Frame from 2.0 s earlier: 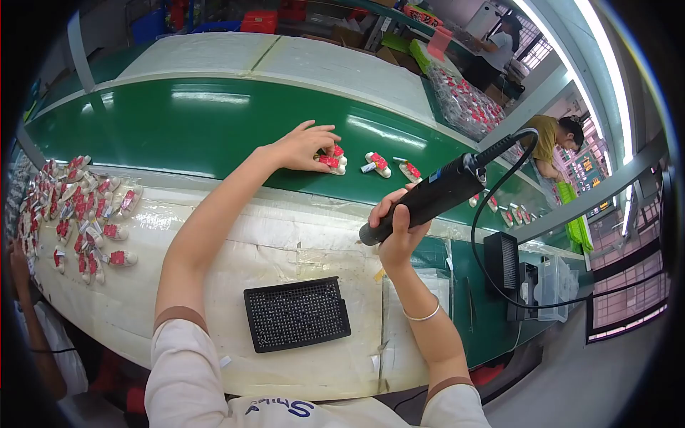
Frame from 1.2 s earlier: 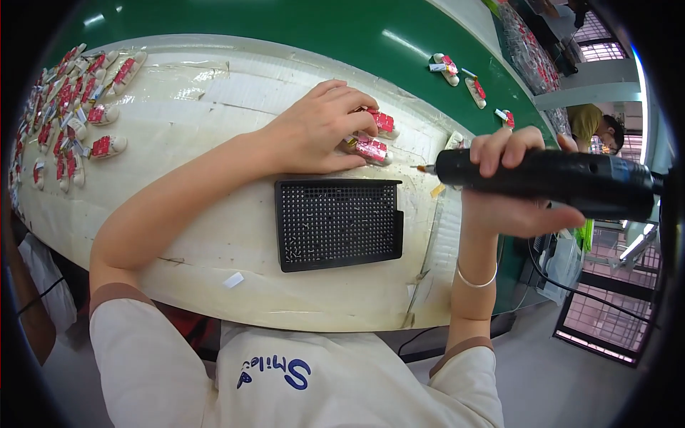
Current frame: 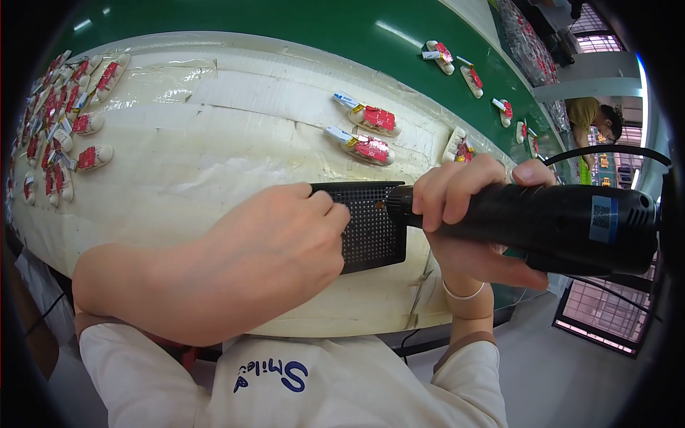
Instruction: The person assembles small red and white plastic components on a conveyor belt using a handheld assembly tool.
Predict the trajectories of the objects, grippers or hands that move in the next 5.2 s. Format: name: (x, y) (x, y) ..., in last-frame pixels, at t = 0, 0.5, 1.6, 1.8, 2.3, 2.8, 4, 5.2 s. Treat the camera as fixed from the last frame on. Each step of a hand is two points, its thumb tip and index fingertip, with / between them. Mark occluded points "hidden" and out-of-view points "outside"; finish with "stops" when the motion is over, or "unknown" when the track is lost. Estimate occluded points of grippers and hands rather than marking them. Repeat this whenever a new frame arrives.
black electric screwdriver: (530, 219) (530, 224) (546, 226) (523, 177) (509, 169) (510, 209) (531, 171) (510, 216)
black perforated screw tray: (348, 226) (337, 225) stops
red and white toy shoe: (369, 148) (369, 148) (373, 165) (369, 164) (367, 164) (371, 165) (368, 167) hidden
red and white toy shoe: (376, 120) (376, 120) (376, 120) (376, 120) (376, 120) (376, 120) (376, 120) (374, 167)
left hand: (295, 267)/(293, 249) (311, 276)/(320, 255) (350, 171)/(359, 152) (354, 171)/(355, 155) (352, 170)/(356, 156) (351, 170)/(362, 152) (352, 174)/(354, 154) (354, 173)/(364, 160)
right hand: (551, 314)/(528, 160) (550, 326)/(534, 175) (577, 354)/(617, 183) (558, 292)/(554, 99) (551, 269)/(524, 94) (565, 335)/(589, 151) (559, 265)/(544, 108) (543, 321)/(524, 167)

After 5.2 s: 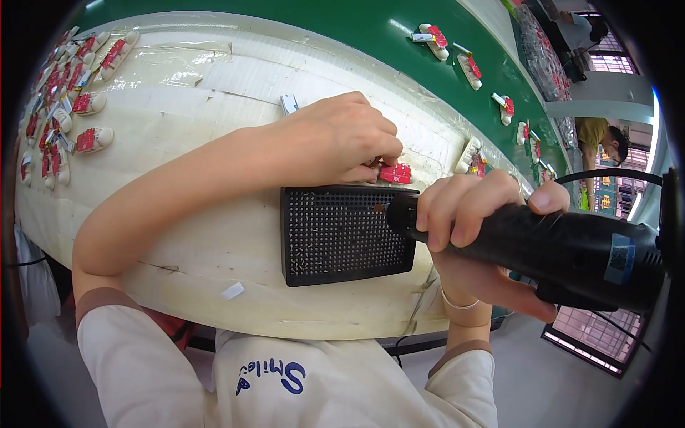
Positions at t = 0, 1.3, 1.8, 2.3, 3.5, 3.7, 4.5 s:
black electric screwdriver: (530, 241) (547, 238) (552, 220) (548, 217) (541, 252) (557, 215) (571, 232)
red and white toy shoe: (394, 173) (393, 170) (396, 171) (391, 169) (391, 173) (388, 174) (365, 162)
left hand: (369, 175)/(380, 163) (382, 187)/(384, 176) (347, 206)/(351, 197) (369, 177)/(369, 166) (362, 179)/(375, 171) (364, 179)/(369, 169) (367, 163)/(364, 149)
right hand: (546, 343)/(552, 197) (561, 362)/(608, 203) (559, 323)/(575, 169) (556, 317)/(548, 153) (557, 358)/(575, 209) (567, 321)/(585, 166) (572, 325)/(588, 187)

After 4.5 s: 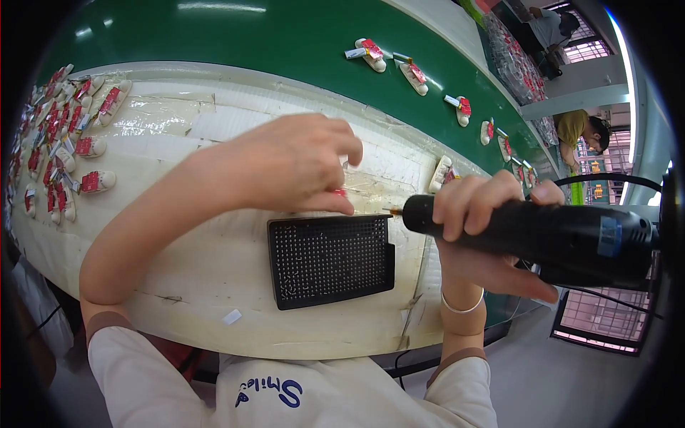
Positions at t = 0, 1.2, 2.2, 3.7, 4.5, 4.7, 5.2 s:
black electric screwdriver: (532, 230) (495, 245) (494, 225) (486, 256) (496, 209) (503, 223) (492, 253)
red and white toy shoe: (338, 195) hidden hidden hidden hidden hidden (260, 207)
red and white toy shoe: (371, 55) (363, 199) (366, 202) (363, 206) (368, 206) (359, 207) (295, 208)
red and white toy shoe: (414, 76) (414, 76) (414, 76) (414, 76) (414, 76) (414, 76) (387, 67)
left hand: (341, 195)/(338, 183) (344, 202)/(362, 198) (343, 209)/(350, 203) (338, 214)/(348, 205) (343, 210)/(347, 204) (342, 212)/(333, 201) (380, 68)/(380, 60)
right hand: (550, 318)/(541, 184) (531, 324)/(502, 203) (528, 318)/(506, 173) (526, 346)/(502, 218) (542, 284)/(510, 149) (533, 316)/(515, 174) (531, 331)/(495, 209)

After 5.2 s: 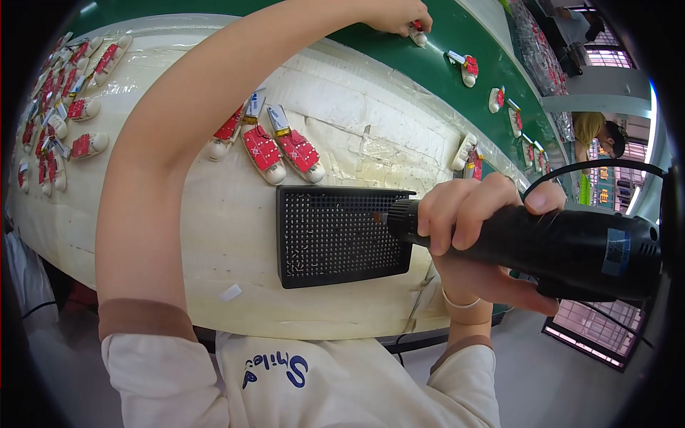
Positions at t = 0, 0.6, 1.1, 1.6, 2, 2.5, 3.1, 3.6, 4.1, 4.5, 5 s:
black electric screwdriver: (530, 243) (549, 207) (543, 194) (523, 259) (516, 251) (529, 241) (524, 211) (510, 247) (535, 261) (571, 252) (560, 213)
red and white toy shoe: (416, 31) (394, 179) (393, 179) (386, 178) (383, 174) (396, 194) (387, 179) (299, 129) stops
red and white toy shoe: (469, 71) (469, 71) (469, 71) (469, 71) (469, 71) (469, 71) (469, 71) (469, 71) (441, 62) (435, 91) (395, 174)
left hand: (407, 33)/(407, 25) (375, 182)/(376, 170) (373, 183)/(374, 171) (363, 173)/(379, 172) (363, 170)/(381, 163) (371, 189)/(380, 181) (364, 177)/(369, 169) (404, 71)/(408, 69) (436, 64)/(444, 54) (412, 87)/(410, 78) (372, 168)/(373, 160)
right hand: (555, 332)/(541, 195) (574, 304)/(585, 158) (556, 282)/(552, 143) (544, 363)/(568, 223) (535, 355)/(540, 210) (551, 333)/(573, 204) (558, 311)/(552, 157) (541, 352)/(544, 205) (555, 372)/(586, 226) (582, 351)/(620, 229) (561, 302)/(577, 171)

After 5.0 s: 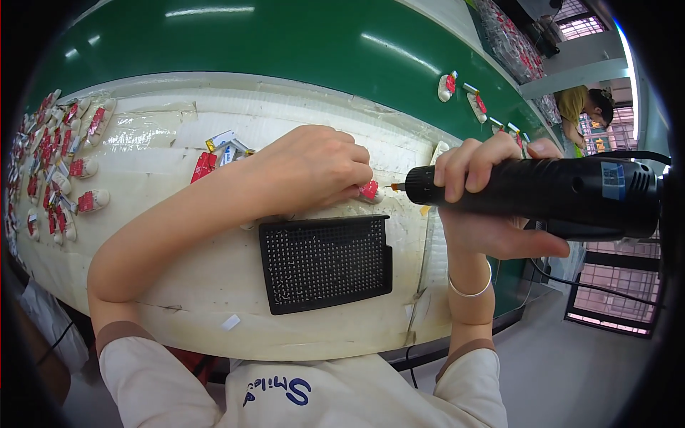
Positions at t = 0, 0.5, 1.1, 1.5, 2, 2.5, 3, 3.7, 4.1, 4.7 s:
black electric screwdriver: (537, 190) (517, 180) (496, 262) (482, 258) (485, 273) (494, 229) (498, 231) (514, 249) (494, 251) (487, 261)
red and white toy shoe: (368, 190) (360, 194) (357, 202) (357, 203) (358, 207) (360, 209) (361, 211) (306, 180) stops
red and white toy shoe: (447, 87) (447, 87) (447, 87) (447, 87) (447, 87) (447, 87) (447, 87) (404, 139) (376, 173) (351, 200)
left hand: (353, 190)/(353, 182) (350, 195)/(346, 185) (346, 201)/(360, 191) (345, 201)/(363, 193) (347, 206)/(366, 198) (351, 208)/(357, 204) (351, 211)/(358, 202) (424, 98)/(424, 95) (350, 189)/(356, 179) (354, 201)/(356, 184)
right hand: (562, 284)/(542, 141) (547, 269)/(506, 129) (542, 358)/(523, 222) (530, 348)/(498, 215) (517, 365)/(499, 231) (533, 329)/(516, 177) (532, 325)/(516, 178) (550, 357)/(548, 208) (541, 345)/(507, 208) (520, 363)/(503, 221)

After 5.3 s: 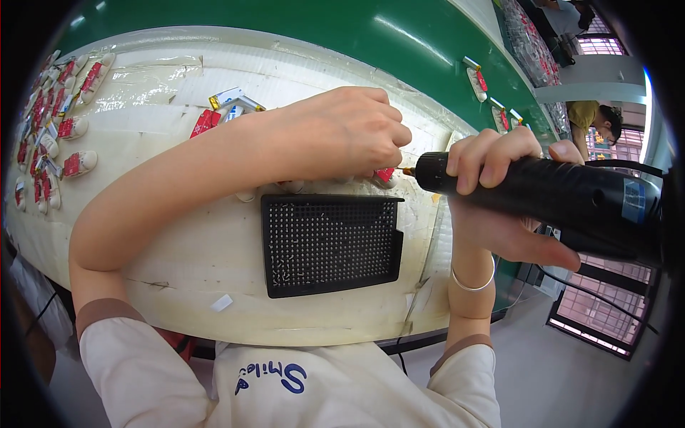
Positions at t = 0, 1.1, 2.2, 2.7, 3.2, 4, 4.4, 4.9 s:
black electric screwdriver: (544, 195) (539, 270) (530, 221) (526, 220) (516, 269) (572, 272) (581, 257) (556, 201)
red and white toy shoe: (384, 174) hidden (390, 189) (385, 189) (350, 181) (350, 181) (350, 181) hidden
red and white toy shoe: (477, 82) (477, 82) (477, 82) (477, 82) (477, 82) (477, 82) (472, 93) (413, 180)
left hand: (368, 168)/(368, 154) (372, 229)/(360, 217) (372, 187)/(378, 178) (371, 186)/(375, 177) (381, 168)/(356, 148) (450, 111)/(476, 112) (437, 88)/(439, 76) (369, 176)/(373, 160)
right hand: (567, 295)/(569, 147) (565, 378)/(596, 248) (556, 320)/(567, 170) (551, 315)/(550, 170) (537, 360)/(542, 234) (581, 370)/(617, 255) (589, 352)/(622, 236) (573, 281)/(567, 152)

